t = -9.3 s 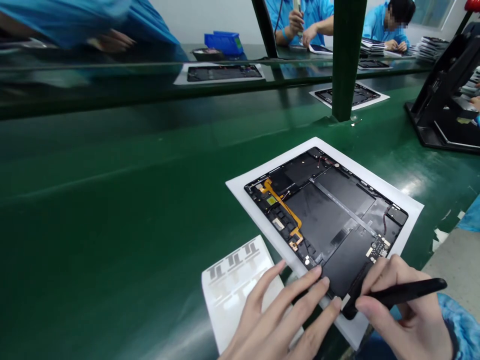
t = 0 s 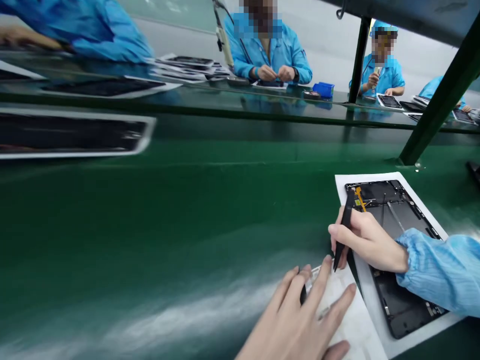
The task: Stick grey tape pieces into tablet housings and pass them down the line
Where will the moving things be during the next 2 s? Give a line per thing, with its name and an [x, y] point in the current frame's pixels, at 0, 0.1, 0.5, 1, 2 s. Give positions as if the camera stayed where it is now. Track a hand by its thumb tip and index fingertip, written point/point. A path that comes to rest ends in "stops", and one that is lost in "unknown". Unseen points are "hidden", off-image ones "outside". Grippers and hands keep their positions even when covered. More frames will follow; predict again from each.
black tweezers: [344, 228] [346, 232] [334, 249] [335, 248] [339, 242]
white tape backing sheet: hidden [347, 319] [350, 326] [349, 326] [354, 333]
right hand: [322, 229]/[336, 239] [325, 237]/[337, 247] [312, 259]/[323, 266] [313, 257]/[323, 267] [313, 250]/[332, 253]

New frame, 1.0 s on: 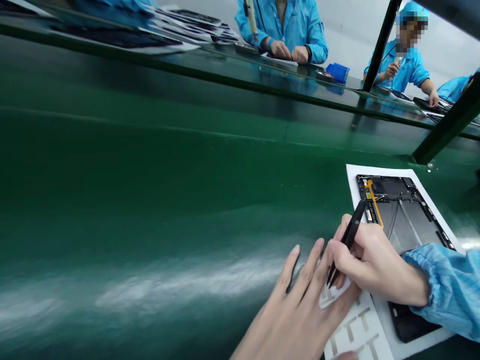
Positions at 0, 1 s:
black tweezers: [347, 241] [356, 236]
white tape backing sheet: [353, 322] [359, 330]
small grey tape piece: [328, 293] [341, 296]
left hand: [353, 350]/[363, 274] [344, 344]/[368, 279]
right hand: [324, 248]/[334, 259] [328, 241]/[347, 246]

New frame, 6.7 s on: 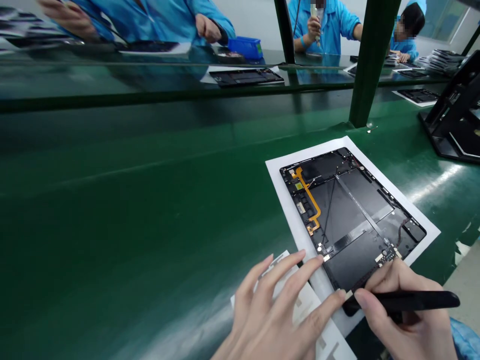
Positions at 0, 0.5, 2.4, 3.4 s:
black tweezers: [405, 301] [393, 271] [389, 260] [390, 255]
right hand: [356, 291]/[373, 321] [363, 286]/[367, 293] [366, 267]/[371, 279] [369, 255]/[377, 273]

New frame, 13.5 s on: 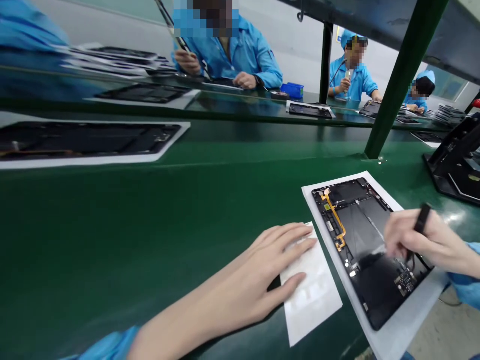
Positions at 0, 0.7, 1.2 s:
black tweezers: [419, 230] [314, 205] [314, 203]
left hand: [296, 272]/[318, 242] [305, 273]/[304, 227] [297, 263]/[308, 250]
right hand: [392, 243]/[393, 269] [299, 207]/[306, 211] [300, 210]/[306, 212]

